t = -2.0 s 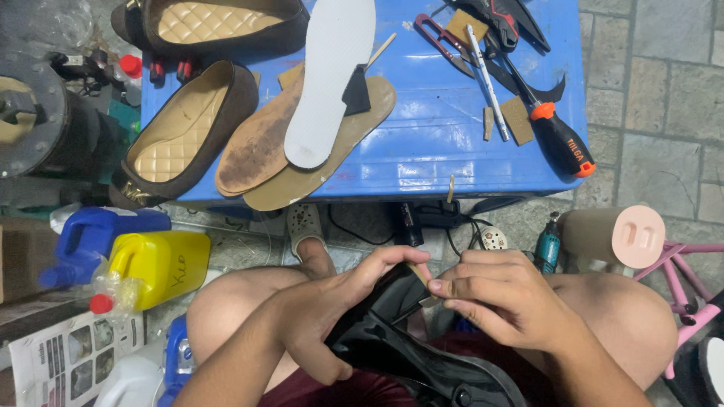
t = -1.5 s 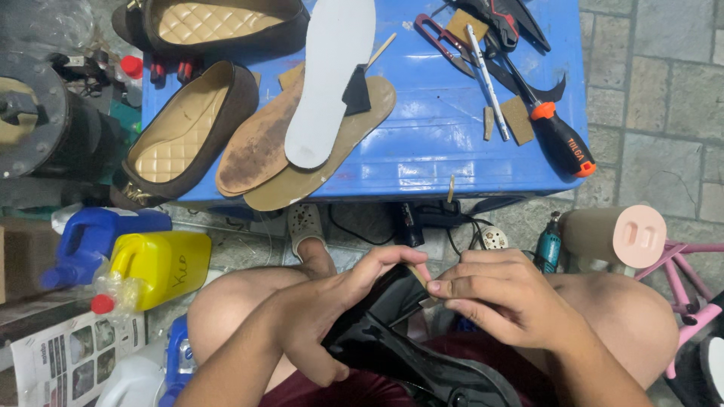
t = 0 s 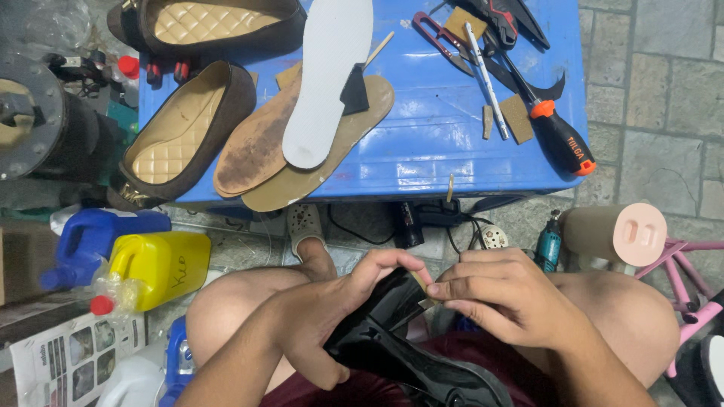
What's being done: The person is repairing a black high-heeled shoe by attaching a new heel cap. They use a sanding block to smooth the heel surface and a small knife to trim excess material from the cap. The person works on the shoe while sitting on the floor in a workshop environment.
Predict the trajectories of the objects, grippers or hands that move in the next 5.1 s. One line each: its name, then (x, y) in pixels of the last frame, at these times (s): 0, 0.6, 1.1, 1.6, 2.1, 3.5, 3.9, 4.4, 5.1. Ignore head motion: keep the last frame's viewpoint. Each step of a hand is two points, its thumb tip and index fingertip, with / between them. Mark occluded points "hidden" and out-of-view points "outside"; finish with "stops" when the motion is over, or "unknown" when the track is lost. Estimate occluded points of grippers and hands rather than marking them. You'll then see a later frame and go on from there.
black high-heeled shoe: (407, 357) (407, 357) (410, 356) (427, 335) (422, 319) (387, 313) (387, 317) (387, 317) (381, 316)
small dark trimming knife: (428, 303) (426, 303) (427, 299) (421, 262) (418, 246) (419, 268) (419, 270) (422, 267) (474, 240)
left hand: (346, 375)/(417, 262) (348, 375)/(418, 264) (351, 374)/(414, 268) (355, 346)/(413, 239) (324, 267)/(381, 229) (361, 279)/(378, 231) (364, 284)/(377, 234) (366, 288)/(381, 237) (358, 285)/(379, 233)
right hand: (452, 306)/(435, 292) (449, 306)/(440, 296) (446, 304)/(439, 293) (438, 273)/(436, 260) (430, 260)/(433, 248) (432, 277)/(431, 257) (432, 278)/(432, 260) (434, 276)/(435, 259) (475, 243)/(464, 221)

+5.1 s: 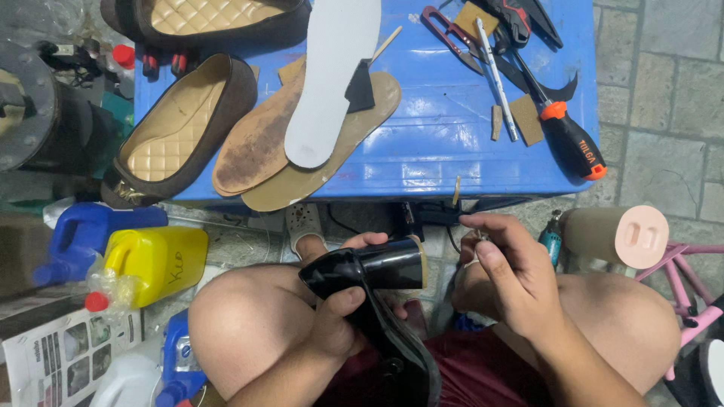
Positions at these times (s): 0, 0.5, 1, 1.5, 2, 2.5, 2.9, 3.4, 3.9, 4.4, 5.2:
black high-heeled shoe: (382, 321) (386, 318) (361, 315) (362, 316) (384, 309) (391, 299) (390, 231) (503, 144) (472, 137) (499, 85) (439, 102)
small dark trimming knife: (477, 243) (474, 265) (453, 242) (488, 261) (464, 270) (492, 256) (516, 251) (566, 224) (568, 206) (614, 131) (558, 127)
left hand: (358, 290)/(380, 235) (356, 285)/(379, 231) (310, 245)/(391, 229) (316, 240)/(390, 238) (345, 236)/(413, 257) (356, 228)/(381, 232) (429, 212)/(414, 161) (524, 173)/(546, 122) (447, 176)/(496, 90) (397, 126)/(383, 38) (341, 146)/(335, 106)
right hand: (479, 247)/(467, 223) (442, 267)/(444, 258) (452, 258)/(450, 243) (446, 263)/(449, 245) (427, 268)/(433, 238) (457, 257)/(456, 231) (480, 247)/(482, 199) (528, 210)/(548, 164) (527, 193)/(561, 141) (604, 97)/(587, 75) (543, 90)/(531, 103)

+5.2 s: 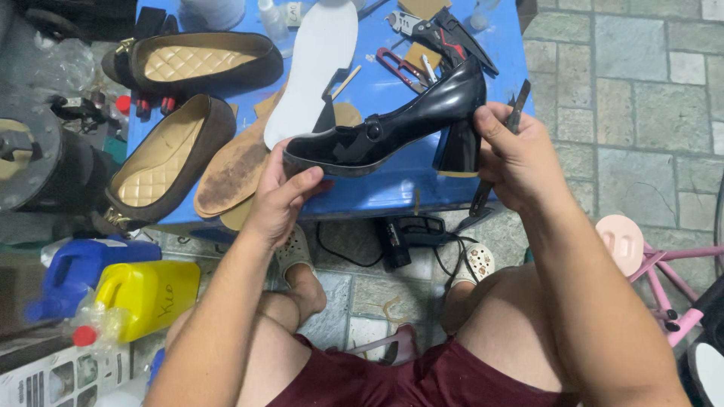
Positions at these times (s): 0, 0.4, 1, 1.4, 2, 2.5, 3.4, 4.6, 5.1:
black high-heeled shoe: (398, 128) (402, 140) (392, 146) (382, 146) (383, 138) (384, 123) (616, 180) (536, 175) (592, 135)
small dark trimming knife: (503, 141) (504, 149) (503, 156) (474, 140) (511, 157) (570, 205) (666, 219) hidden (623, 198)
left hand: (315, 171)/(310, 138) (324, 208)/(323, 158) (331, 222)/(319, 158) (364, 225)/(326, 165) (372, 218)/(326, 159) (379, 192)/(342, 127) (458, 370)/(489, 341) (376, 343)/(387, 322) (379, 342)/(392, 321)
right hand: (485, 111)/(479, 123) (481, 121)/(467, 116) (475, 136)/(475, 123) (448, 116)/(436, 86) (482, 133)/(470, 115) (538, 186)/(526, 167) (620, 223)/(644, 229) (531, 202)/(541, 204) (626, 154)/(638, 159)

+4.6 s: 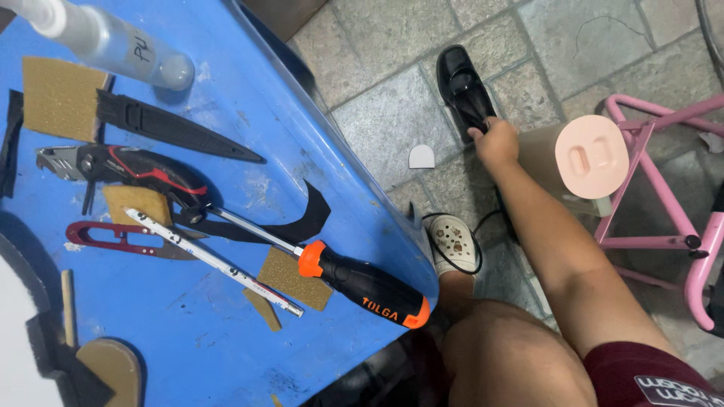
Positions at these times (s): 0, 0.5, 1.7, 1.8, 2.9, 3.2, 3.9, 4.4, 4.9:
black high-heeled shoe: (466, 93) (499, 60) outside outside outside outside outside outside outside
small dark trimming knife: hidden (568, 139) outside outside outside outside (467, 391) outside (449, 392)
left hand: outside/(356, 382) outside/(356, 390) outside outside outside outside outside outside outside
right hand: (473, 130)/(485, 125) (554, 74)/(574, 71) outside/(352, 287) outside/(348, 295) outside/(392, 347) outside/(378, 316) (406, 406)/(359, 295) outside/(356, 316) outside/(356, 323)

